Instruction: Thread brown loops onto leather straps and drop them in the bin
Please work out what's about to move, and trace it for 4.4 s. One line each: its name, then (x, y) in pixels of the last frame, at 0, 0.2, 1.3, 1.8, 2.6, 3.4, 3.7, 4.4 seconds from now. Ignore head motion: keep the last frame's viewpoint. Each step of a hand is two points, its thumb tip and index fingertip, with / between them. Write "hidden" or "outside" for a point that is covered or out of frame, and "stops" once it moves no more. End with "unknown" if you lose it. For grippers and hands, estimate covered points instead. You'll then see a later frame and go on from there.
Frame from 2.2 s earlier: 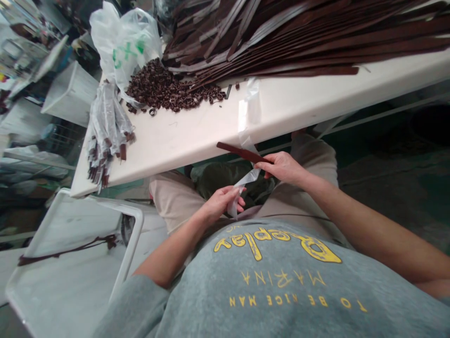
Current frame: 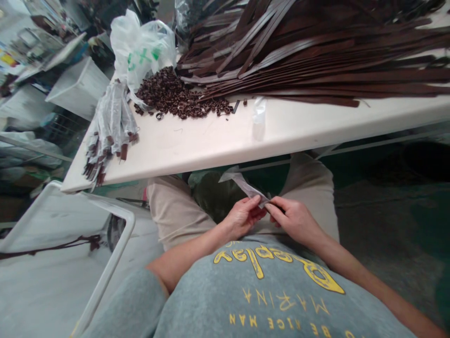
brown leather strap: (271, 203) (269, 209) (276, 210) (277, 213) (260, 200) (278, 208) (288, 200) (298, 209)
clear plastic sleeve: (245, 185) (228, 178) (269, 203) (271, 206) (286, 220) (302, 216) (315, 204) (334, 213)
left hand: (258, 193)/(256, 199) (234, 177)/(233, 182) (248, 176)/(253, 180) (248, 178)/(254, 181) (270, 201)/(272, 198) (234, 185)/(235, 185) (255, 192)/(249, 183) (264, 207)/(262, 199)
right hand: (268, 207)/(269, 217) (288, 227)/(288, 234) (287, 226)/(293, 240) (292, 231)/(299, 245) (307, 240)/(313, 255) (313, 221)/(305, 221) (300, 200)/(293, 188) (266, 204)/(261, 205)

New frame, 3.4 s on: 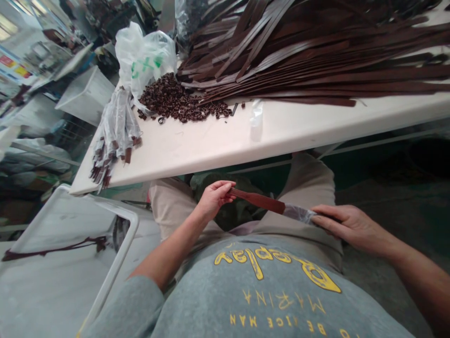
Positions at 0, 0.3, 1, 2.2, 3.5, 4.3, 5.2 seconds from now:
brown leather strap: (277, 207) (286, 199) (297, 208) (293, 203) (290, 190) (267, 187) (254, 194)
clear plastic sleeve: (301, 215) (313, 203) (332, 211) (339, 214) (345, 209) hidden hidden
small brown loop: hidden hidden hidden (217, 110) (262, 179) (261, 185) (262, 196)
left hand: (233, 185)/(234, 185) (254, 192)/(248, 183) (263, 206)/(262, 198) (215, 117)/(220, 112) (261, 182)/(260, 173) (258, 187)/(257, 181) (264, 202)/(259, 195)
right hand: (312, 219)/(304, 220) (299, 198)/(291, 187) (265, 203)/(261, 204) (278, 199)/(276, 200) (267, 182)/(266, 186) (262, 192)/(262, 197) (256, 200)/(263, 206)

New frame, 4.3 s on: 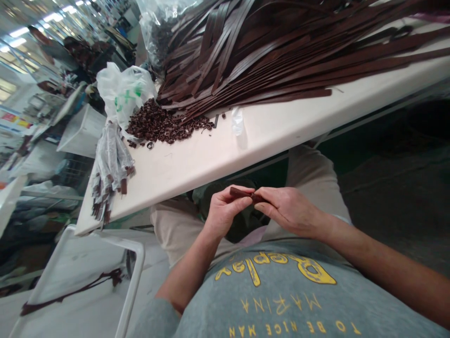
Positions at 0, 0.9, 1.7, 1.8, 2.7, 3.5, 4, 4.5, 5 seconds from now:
brown leather strap: (260, 197) (249, 205) (252, 189) (199, 175) hidden hidden hidden hidden hidden
clear plastic sleeve: hidden hidden (260, 209) (211, 190) hidden hidden hidden hidden hidden
small brown loop: (254, 196) (256, 207) hidden hidden hidden hidden hidden hidden hidden
brown leather strap: hidden hidden hidden hidden hidden (270, 133) (306, 191) (291, 217) (275, 202)
left hand: (250, 200)/(249, 192) (259, 214)/(254, 206) unknown
right hand: (256, 203)/(258, 207) (253, 211)/(263, 215) (240, 180)/(233, 169) (219, 201)/(212, 190) (300, 99)/(292, 102) (285, 135)/(289, 147) (355, 216)/(356, 224) (278, 210)/(281, 216) (264, 206)/(260, 199)

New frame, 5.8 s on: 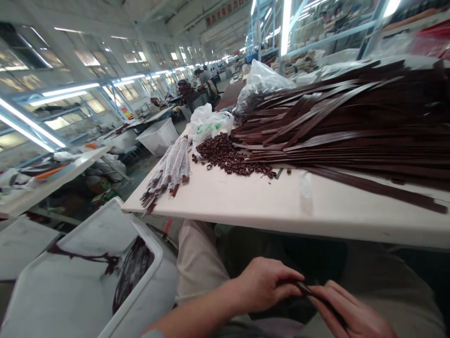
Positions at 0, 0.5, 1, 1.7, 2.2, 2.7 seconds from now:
brown leather strap: (329, 305) (352, 300) (369, 310) (354, 273) (351, 287) (317, 267)
small brown loop: hidden hidden (274, 175) (296, 231) (313, 259) (301, 252)
left hand: (306, 298)/(307, 282) (292, 227)/(290, 229) (271, 178)/(272, 176) (297, 227)/(289, 225) (316, 265)/(307, 249) (299, 251)/(292, 244)

